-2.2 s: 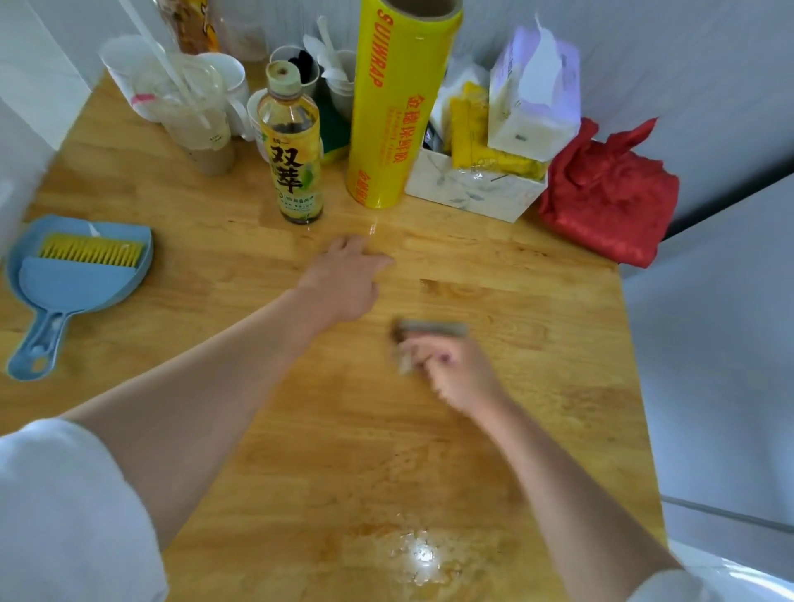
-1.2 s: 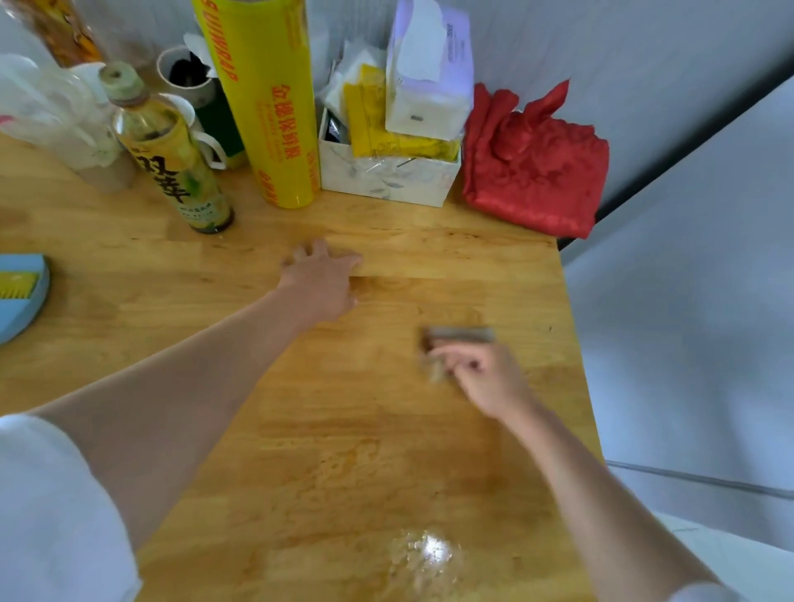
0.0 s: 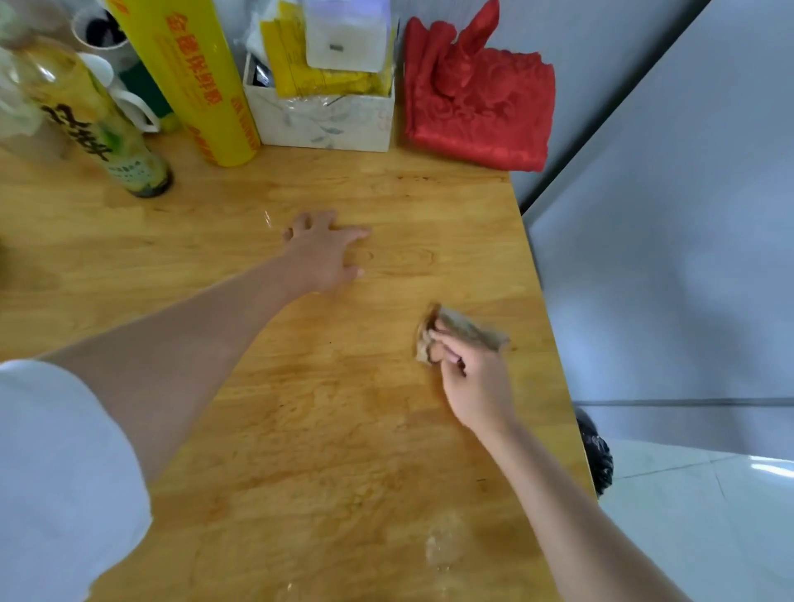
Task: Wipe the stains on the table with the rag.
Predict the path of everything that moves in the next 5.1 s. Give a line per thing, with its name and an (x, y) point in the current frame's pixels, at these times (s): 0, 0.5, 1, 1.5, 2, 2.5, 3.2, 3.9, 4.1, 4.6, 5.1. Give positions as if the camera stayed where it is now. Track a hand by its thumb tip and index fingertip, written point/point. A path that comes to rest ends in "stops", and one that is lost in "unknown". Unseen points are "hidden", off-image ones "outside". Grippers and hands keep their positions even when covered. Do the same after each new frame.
brown-gray rag: (454, 331) (420, 394) (309, 400) (243, 437) (209, 429) (134, 427) (301, 340) (236, 506) (285, 542) (384, 529) (446, 523)
left hand: (361, 270)/(367, 230) (330, 311)/(334, 280) (275, 314)/(306, 288) (250, 315)/(298, 287) (198, 295)/(239, 267) (157, 284)/(203, 257) (147, 325)/(186, 304) (209, 429)/(259, 389) (225, 431)/(260, 390) (293, 440)/(299, 388) (359, 454)/(387, 409)
right hand: (447, 354)/(427, 338) (409, 414)/(377, 414) (298, 422)/(269, 420) (240, 464)/(209, 460) (212, 457)/(177, 461) (141, 457)/(107, 464) (312, 347)/(293, 324) (218, 528)/(193, 512) (287, 563)/(246, 575) (387, 550)/(352, 558) (451, 544)/(419, 547)

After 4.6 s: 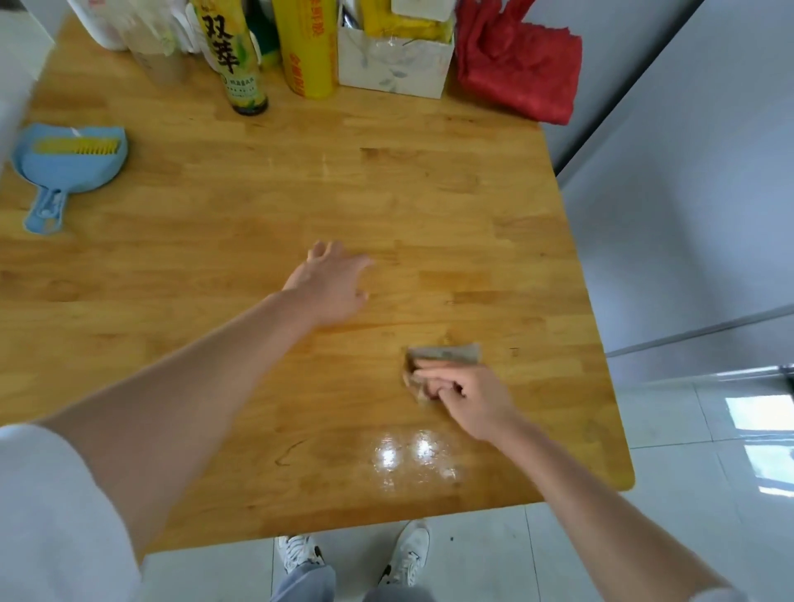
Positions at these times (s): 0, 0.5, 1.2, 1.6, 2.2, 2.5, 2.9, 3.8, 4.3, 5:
brown-gray rag: (437, 364) (487, 364) (571, 332) (581, 374) (586, 426) (580, 447) (448, 474) (234, 502) (162, 493) (345, 432)
left hand: (367, 292)/(370, 258) (416, 312)/(437, 286) (423, 323)/(434, 282) (423, 323)/(435, 284) (423, 322)/(433, 284) (423, 321)/(432, 284) (389, 340)/(387, 311) (300, 356)/(314, 320) (195, 349)/(216, 317) (208, 363)/(218, 320)
right hand: (438, 382)/(410, 383) (490, 378)/(463, 383) (567, 344)/(543, 331) (590, 384)/(569, 366) (571, 439)/(551, 418) (570, 459)/(549, 441) (452, 496)/(424, 483) (228, 527)/(203, 515) (151, 519)/(133, 507) (348, 448)/(318, 432)

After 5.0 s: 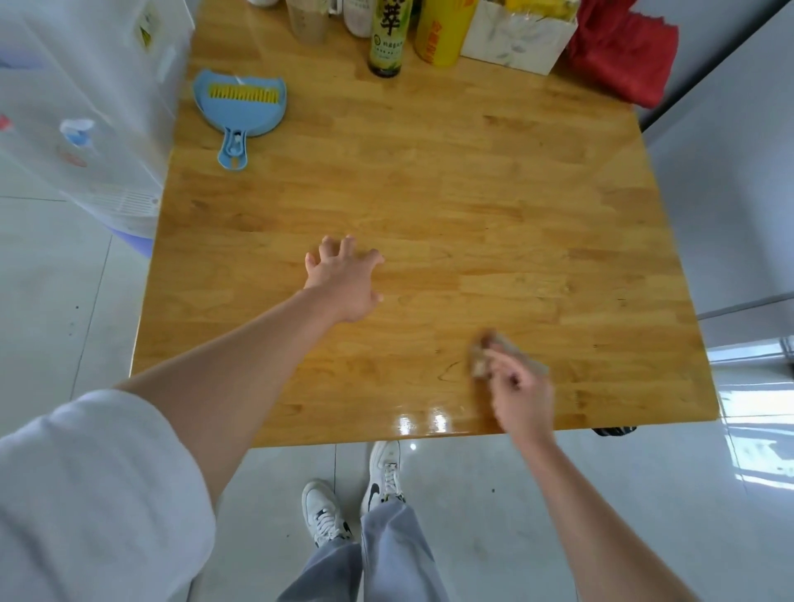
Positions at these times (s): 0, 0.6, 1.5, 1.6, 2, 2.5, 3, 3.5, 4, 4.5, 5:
brown-gray rag: (501, 354) (502, 325) (303, 350) (365, 303) (238, 341) (238, 309) (303, 374) (262, 399) (191, 386) (282, 251) (358, 169)
left hand: (378, 292)/(380, 257) (377, 281)/(382, 256) (204, 268)/(253, 244) (202, 268)/(252, 244) (201, 259)/(250, 237) (172, 245)/(206, 235) (256, 312)/(263, 261) (258, 318)/(262, 265) (253, 300)/(266, 265) (216, 213)/(200, 188) (259, 143)/(235, 146)
right hand: (500, 368)/(479, 353) (498, 339)/(493, 313) (299, 365)/(281, 361) (373, 317)/(361, 295) (234, 356)/(211, 350) (236, 325)/(215, 307) (303, 391)/(286, 376) (251, 416)/(240, 397) (171, 407)/(158, 394) (270, 267)/(255, 250) (349, 182)/(340, 163)

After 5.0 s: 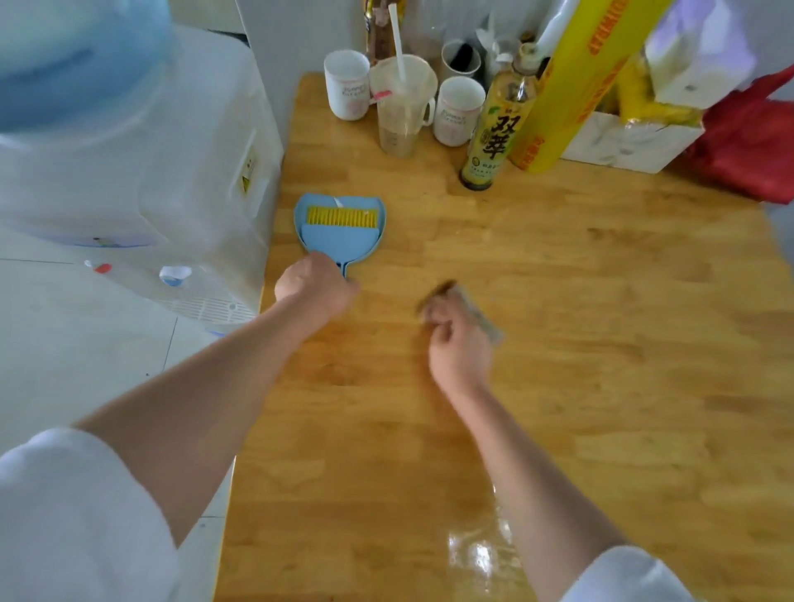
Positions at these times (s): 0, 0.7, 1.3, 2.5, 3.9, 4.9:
brown-gray rag: (457, 309) (315, 315) (293, 364) (481, 240) (437, 206) (502, 227)
blue dustpan with yellow brush: (340, 231) (334, 149) (318, 153) (347, 259) (321, 298) (318, 229)
left hand: (350, 281)/(328, 288) (331, 207)/(308, 198) (310, 208)/(288, 201) (397, 267)/(367, 196) (363, 248)/(337, 227) (525, 148)/(477, 105)
right hand: (447, 325)/(436, 300) (312, 333)/(288, 316) (298, 377)/(274, 378) (496, 249)/(483, 231) (447, 218)/(426, 213) (518, 226)/(495, 217)

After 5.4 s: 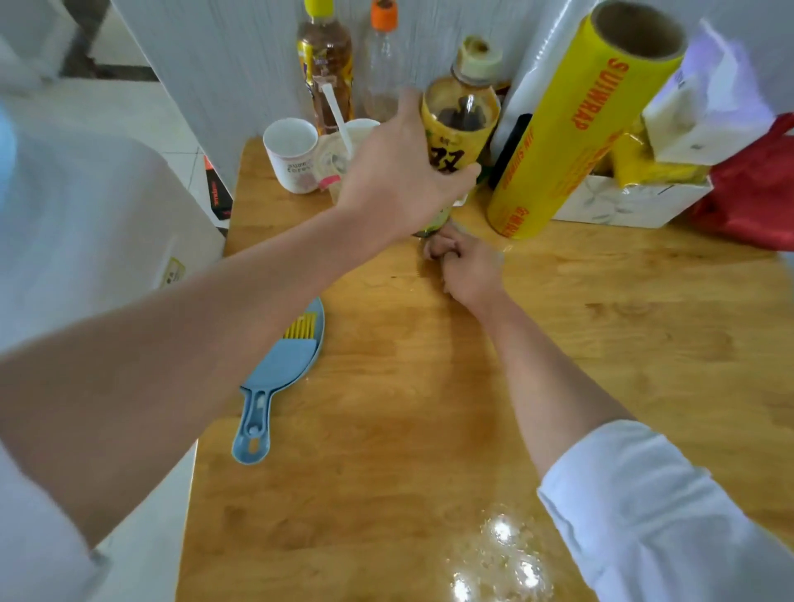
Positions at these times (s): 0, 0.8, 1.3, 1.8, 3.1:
brown-gray rag: (444, 243) (481, 353) (696, 424) outside outside
yellow-green labeled tea bottle: (454, 139) (438, 201) stops
left hand: (470, 159)/(423, 107) (458, 257)/(425, 229) (437, 427)/(449, 405) outside/(418, 556) outside
right hand: (456, 260)/(431, 259) (478, 368)/(445, 362) (718, 442)/(694, 424) outside outside

